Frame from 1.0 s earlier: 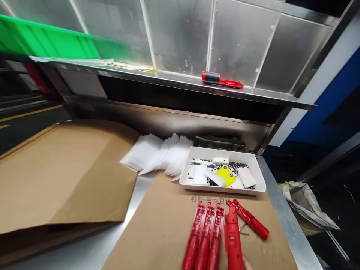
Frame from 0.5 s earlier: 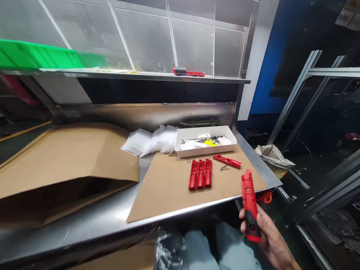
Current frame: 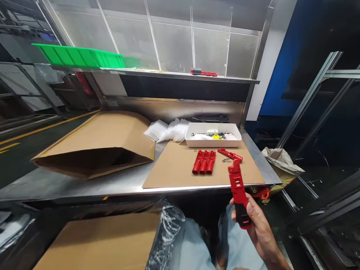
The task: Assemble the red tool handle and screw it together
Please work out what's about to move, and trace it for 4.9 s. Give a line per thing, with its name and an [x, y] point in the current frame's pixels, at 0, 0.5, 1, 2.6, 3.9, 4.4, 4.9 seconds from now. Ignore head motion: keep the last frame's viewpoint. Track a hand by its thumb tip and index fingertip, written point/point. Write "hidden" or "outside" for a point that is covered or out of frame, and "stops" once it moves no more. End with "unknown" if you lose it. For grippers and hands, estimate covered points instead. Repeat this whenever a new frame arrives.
red tool handle with black grip: [239, 195] [206, 205] [194, 201] [195, 192] [192, 192] hidden hidden
right hand: [248, 203]/[236, 197] [228, 194]/[219, 196] [214, 203]/[209, 200] [214, 198]/[209, 192] [204, 219]/[205, 201] [238, 154]/[236, 148] [227, 163]/[226, 164]

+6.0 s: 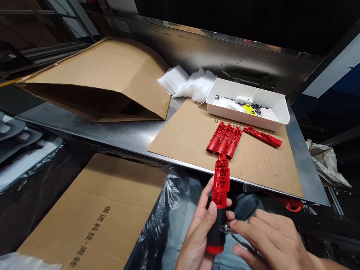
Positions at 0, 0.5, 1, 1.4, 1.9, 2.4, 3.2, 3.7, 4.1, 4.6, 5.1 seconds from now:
metal nail clippers: [236, 235] [237, 237] [251, 225] [240, 237] [239, 236] [241, 233] [240, 234] [241, 229] [241, 234] stops
right hand: [236, 246]/[233, 228] [239, 244]/[235, 230] [259, 235]/[246, 227] [240, 243]/[239, 230] [238, 239]/[236, 229] [247, 246]/[241, 231] [243, 238]/[238, 229] [244, 239]/[240, 228] [246, 240]/[243, 232] stops

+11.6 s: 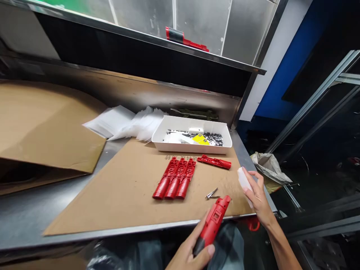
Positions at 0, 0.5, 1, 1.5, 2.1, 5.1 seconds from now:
red tool handle with black grip: [212, 226] [219, 216] [221, 217] [228, 215] [229, 213] [174, 269]
pinkish-white sponge pad: [245, 182] [240, 197] [234, 190] [237, 207] [234, 206] hidden
orange-handled tool: [253, 224] hidden hidden hidden hidden outside
left hand: [216, 242]/[209, 213] [226, 210]/[216, 205] [224, 221]/[215, 210] [230, 219]/[221, 204] [233, 223]/[219, 204] outside
right hand: [244, 187]/[241, 171] [239, 204]/[232, 191] [235, 202]/[227, 193] [235, 208]/[228, 197] [231, 201]/[227, 194] outside

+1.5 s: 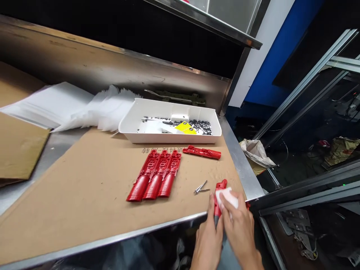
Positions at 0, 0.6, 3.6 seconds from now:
red tool handle with black grip: [218, 206] [219, 204] [161, 265]
left hand: [220, 211]/[210, 195] [223, 214]/[208, 196] [155, 269]/outside
right hand: [225, 199]/[217, 188] [220, 193]/[217, 186] outside

